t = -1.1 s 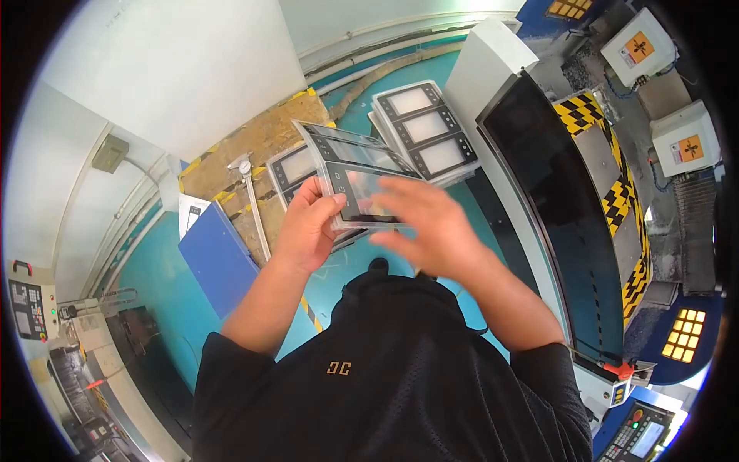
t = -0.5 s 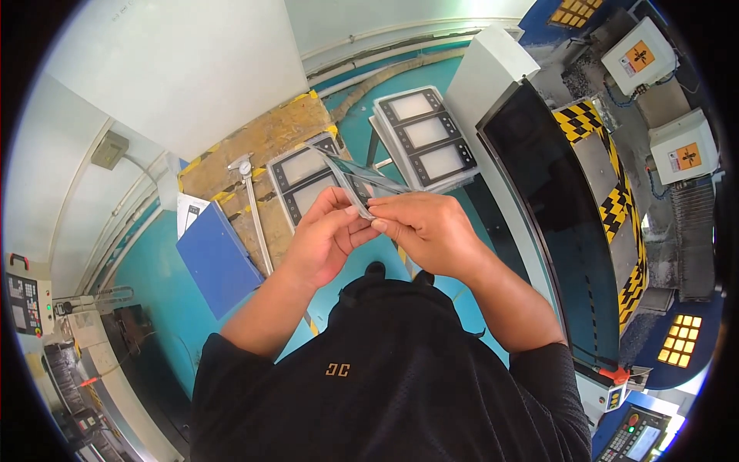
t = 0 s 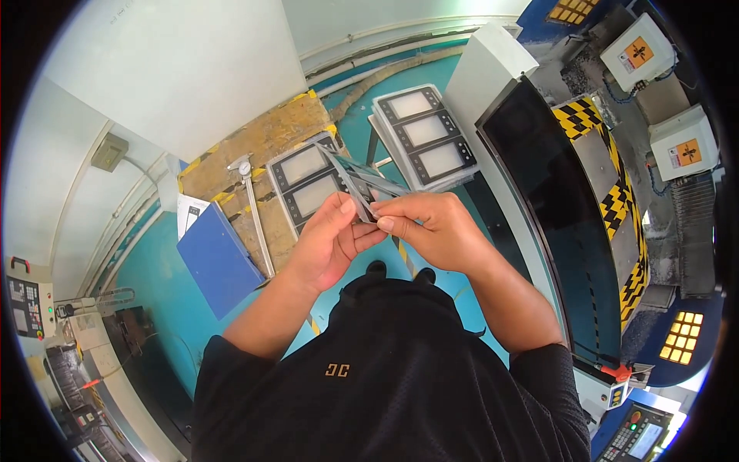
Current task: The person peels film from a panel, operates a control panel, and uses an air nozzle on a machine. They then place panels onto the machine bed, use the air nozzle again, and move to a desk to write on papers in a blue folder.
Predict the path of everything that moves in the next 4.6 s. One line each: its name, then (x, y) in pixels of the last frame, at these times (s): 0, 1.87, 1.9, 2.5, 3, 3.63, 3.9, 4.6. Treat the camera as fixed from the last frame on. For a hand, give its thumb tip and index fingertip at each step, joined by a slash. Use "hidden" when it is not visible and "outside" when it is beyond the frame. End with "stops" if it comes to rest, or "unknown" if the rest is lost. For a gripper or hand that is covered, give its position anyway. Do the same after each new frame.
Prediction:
clear panel sheet with three black frames: (361, 185) (382, 167) (378, 167) (317, 191) hidden hidden hidden hidden
left hand: (353, 204)/(360, 202) (374, 209)/(379, 210) (371, 208)/(377, 209) (303, 237)/(301, 221) (383, 227)/(385, 217) (558, 326)/(556, 319) (505, 346)/(511, 345) (499, 329)/(499, 328)
right hand: (384, 222)/(379, 209) (401, 222)/(403, 210) (398, 223)/(400, 211) (442, 268)/(447, 256) (497, 360)/(496, 361) outside outside unknown

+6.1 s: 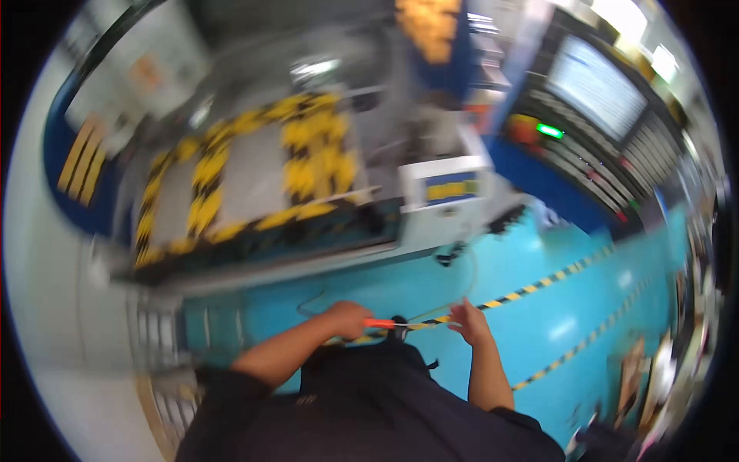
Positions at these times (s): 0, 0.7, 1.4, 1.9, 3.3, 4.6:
orange air nozzle gun: (376, 323) (189, 316) (136, 310) (154, 289) (183, 241) (244, 211)
left hand: (358, 329)/(365, 326) (220, 324)/(216, 310) (179, 340)/(181, 338) (168, 312)/(169, 307) (181, 353)/(185, 367) (182, 356)/(187, 374)
right hand: (466, 299)/(453, 306) (217, 327)/(214, 302) (160, 317)/(167, 303) (163, 301)/(181, 293) (195, 257)/(198, 244) (261, 233)/(277, 224)

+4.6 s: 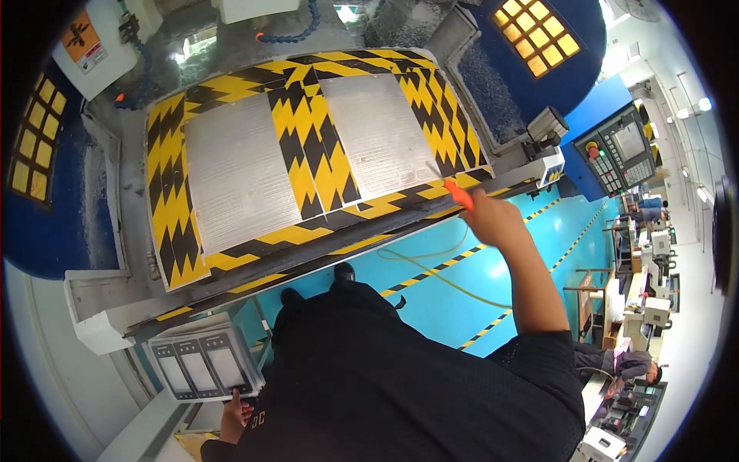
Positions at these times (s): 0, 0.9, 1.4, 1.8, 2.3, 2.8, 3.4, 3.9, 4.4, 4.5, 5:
orange air nozzle gun: (460, 194) (319, 121) (409, 143) (433, 123) (373, 282) (527, 195) stops
clear panel sheet with three black frames: (199, 365) (199, 365) (199, 365) (199, 365) (199, 365) (197, 361) (199, 369) (189, 384) (415, 136) (414, 130) (386, 122)
left hand: (235, 389)/(250, 406) (237, 386)/(251, 399) (240, 386)/(255, 399) (236, 388)/(240, 388) (227, 373)/(236, 383) (238, 374)/(241, 380) (241, 376)/(245, 384) (231, 395)/(238, 395) (239, 333)/(234, 326) (237, 340)/(232, 329) (235, 334)/(228, 324)
right hand: (464, 215)/(479, 205) (317, 145)/(332, 139) (406, 164)/(420, 163) (433, 150)/(437, 147) (376, 303)/(363, 278) (392, 264)/(388, 255) (228, 334)/(222, 316) (215, 351)/(215, 345) (489, 168)/(483, 154) (475, 151)/(467, 138) (425, 129)/(421, 128)

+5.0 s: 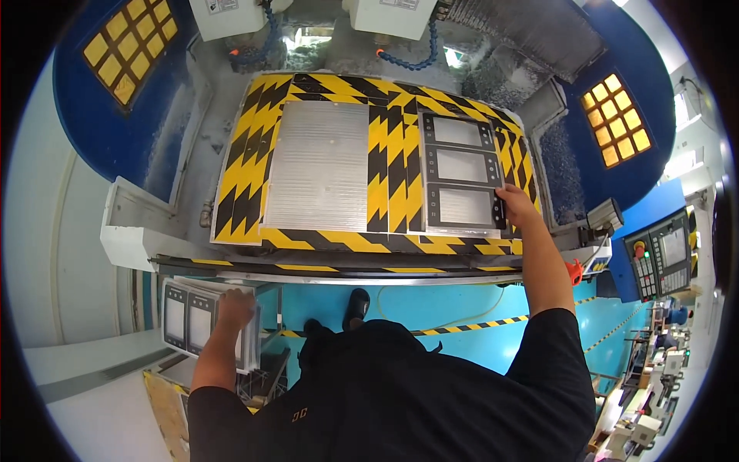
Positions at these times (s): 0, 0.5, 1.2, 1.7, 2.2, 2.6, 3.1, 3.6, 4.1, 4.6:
clear panel sheet with three black frames: (203, 322) (206, 327) (143, 371) (313, 146) (317, 158) stops
left hand: (251, 312)/(248, 300) (251, 321)/(244, 309) (174, 431)/(164, 418) (264, 194)/(270, 188) (264, 215)/(277, 182) (265, 218)/(280, 182) unknown
right hand: (496, 187)/(492, 185) (494, 197)/(501, 191) (476, 204)/(501, 179) (374, 177)/(375, 180) (368, 198)/(374, 199) stops

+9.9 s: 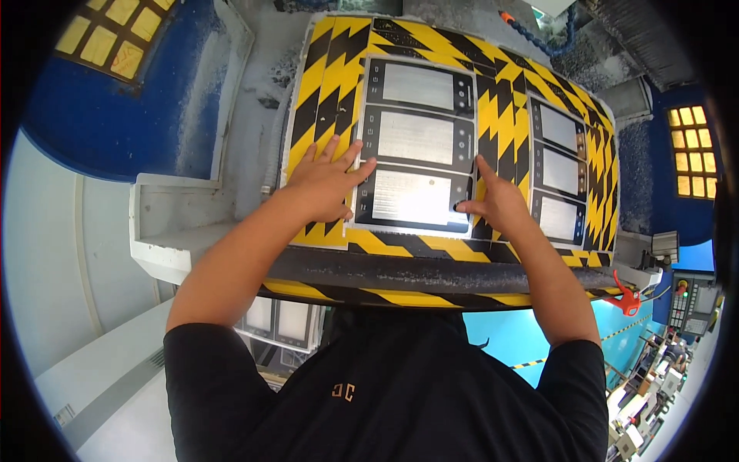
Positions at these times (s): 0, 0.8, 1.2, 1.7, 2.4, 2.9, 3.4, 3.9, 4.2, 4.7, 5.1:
left hand: (346, 212)/(372, 160) (429, 184)/(418, 165) (507, 222)/(519, 187) (508, 227)/(518, 189) (508, 227)/(518, 189) (508, 227)/(518, 189) (510, 233)/(518, 189) (513, 238)/(524, 188) (513, 239)/(532, 182) stops
right hand: (460, 210)/(482, 159) (563, 207)/(581, 185) (579, 212)/(584, 196) (576, 202)/(580, 204) (575, 202)/(579, 204) (575, 201)/(579, 204) (575, 201)/(579, 205) (574, 202)/(578, 206) (574, 203)/(577, 206) (574, 203)/(578, 205) (575, 205)/(586, 183)

